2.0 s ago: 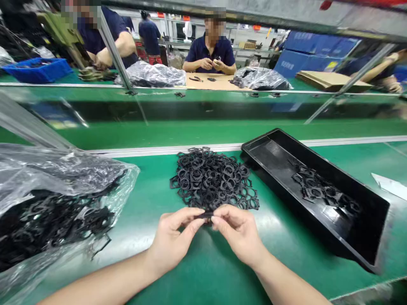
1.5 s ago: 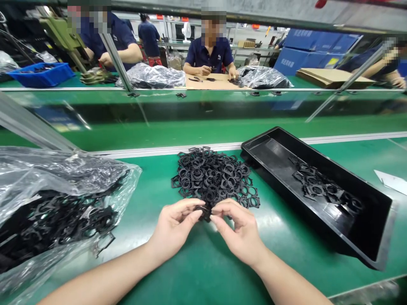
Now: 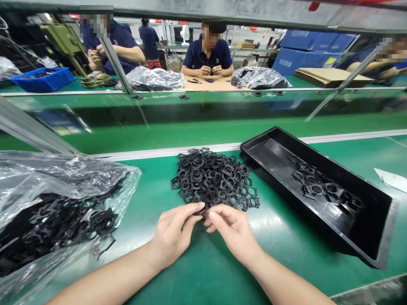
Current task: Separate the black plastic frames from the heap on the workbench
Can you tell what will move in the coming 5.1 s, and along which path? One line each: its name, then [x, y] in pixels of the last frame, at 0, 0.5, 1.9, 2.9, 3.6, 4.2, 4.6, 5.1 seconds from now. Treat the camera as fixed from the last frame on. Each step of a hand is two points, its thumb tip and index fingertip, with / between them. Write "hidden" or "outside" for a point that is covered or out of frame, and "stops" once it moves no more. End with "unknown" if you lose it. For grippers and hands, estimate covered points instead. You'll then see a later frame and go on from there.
left hand: [194, 217]/[203, 203] [200, 212]/[200, 207] [204, 214]/[205, 213] [206, 217]/[207, 221] [207, 214]/[208, 224] [203, 210]/[203, 221] [203, 209]/[202, 219] [202, 213]/[204, 217]
right hand: [209, 214]/[205, 219] [210, 213]/[212, 219] [209, 219]/[207, 221] [211, 216]/[212, 221] [210, 215]/[213, 219] [210, 216]/[212, 218] [211, 214]/[212, 211] [212, 213]/[212, 212]

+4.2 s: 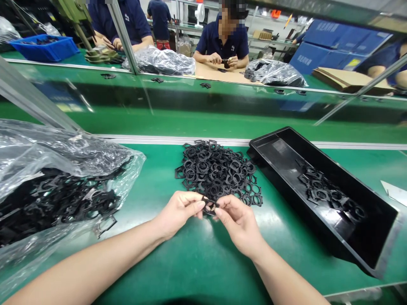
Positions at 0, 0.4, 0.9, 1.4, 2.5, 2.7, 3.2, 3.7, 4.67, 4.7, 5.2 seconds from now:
black plastic frame with tabs: hidden hidden hidden hidden hidden hidden hidden hidden [141, 178] [144, 181] [168, 196]
handful of black plastic frames: hidden hidden hidden hidden hidden hidden hidden [118, 163] [124, 169] [127, 171] [134, 172]
left hand: [209, 203]/[207, 213] [209, 202]/[206, 211] [208, 206]/[209, 210] [209, 202]/[210, 208] [212, 204]/[204, 219] [212, 204]/[203, 220] [210, 205]/[204, 216] [131, 165]/[130, 163] [124, 181]/[124, 175] [126, 184]/[126, 178] [152, 191]/[156, 191]
right hand: [215, 210]/[216, 212] [218, 208]/[217, 205] [218, 207]/[218, 206] [218, 210]/[216, 215] [215, 208]/[217, 223] [216, 207]/[219, 224] [277, 173]/[267, 170] [240, 185]/[240, 183] [233, 202]/[230, 201] [233, 202]/[230, 201] [225, 205]/[221, 204]

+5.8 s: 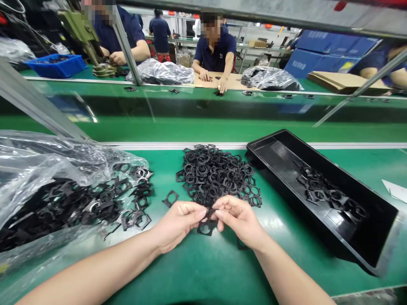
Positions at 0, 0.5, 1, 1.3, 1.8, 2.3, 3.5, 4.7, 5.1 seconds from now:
black plastic frame: [209, 213] [198, 204] [202, 217] [208, 218] [207, 215] [207, 216] [206, 214] stops
square black plastic frame: [205, 228] [201, 224] [203, 238] stops
left hand: [210, 210]/[213, 218] [201, 199]/[195, 189] [203, 207]/[199, 211] [206, 211]/[203, 211] [204, 217]/[210, 206] [204, 219]/[210, 208] [199, 220]/[207, 212] [197, 212]/[202, 210] [197, 214]/[203, 210]
right hand: [215, 212]/[214, 210] [212, 221]/[210, 224] [217, 235]/[218, 240] [215, 224]/[216, 220] [212, 215]/[210, 217] stops

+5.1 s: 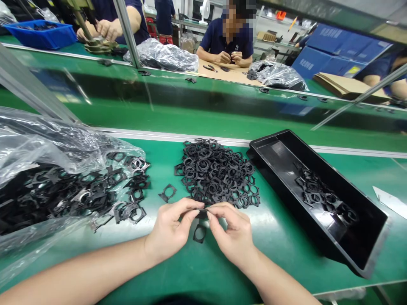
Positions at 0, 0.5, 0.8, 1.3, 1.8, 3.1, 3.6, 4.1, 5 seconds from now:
left hand: [196, 211]/[203, 207] [196, 209]/[200, 207] [200, 214]/[211, 210] [203, 210]/[202, 208] [202, 210]/[201, 208] [203, 211]/[199, 208] [203, 211]/[199, 209] [201, 211]/[201, 211] [202, 208]/[202, 205]

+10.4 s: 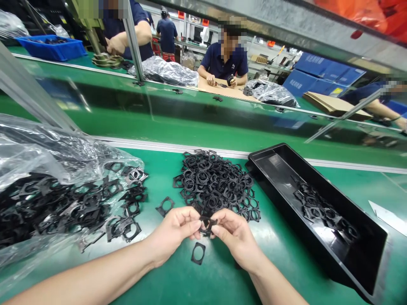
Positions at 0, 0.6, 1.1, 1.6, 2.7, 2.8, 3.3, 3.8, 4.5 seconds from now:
black plastic frame: [206, 225] [205, 226] [207, 227] [205, 228] [206, 228] [206, 226] [283, 183] hidden hidden
black plastic frame with tabs: [165, 206] [165, 206] [165, 206] [165, 206] [165, 206] [165, 206] [165, 206] [173, 201] [189, 219]
left hand: [207, 222]/[201, 228] [209, 223]/[200, 228] [208, 226]/[206, 224] [205, 223]/[196, 228] [212, 227]/[201, 232] [211, 227]/[201, 231] [200, 231]/[201, 236] [171, 214]/[172, 207] [185, 214]/[193, 213]
right hand: [213, 226]/[212, 226] [210, 229]/[211, 228] [214, 229]/[211, 229] [210, 233]/[205, 230] [210, 227]/[205, 226] [210, 226]/[208, 224] [286, 191]/[288, 188] [238, 230]/[237, 231] [208, 261]/[202, 265]

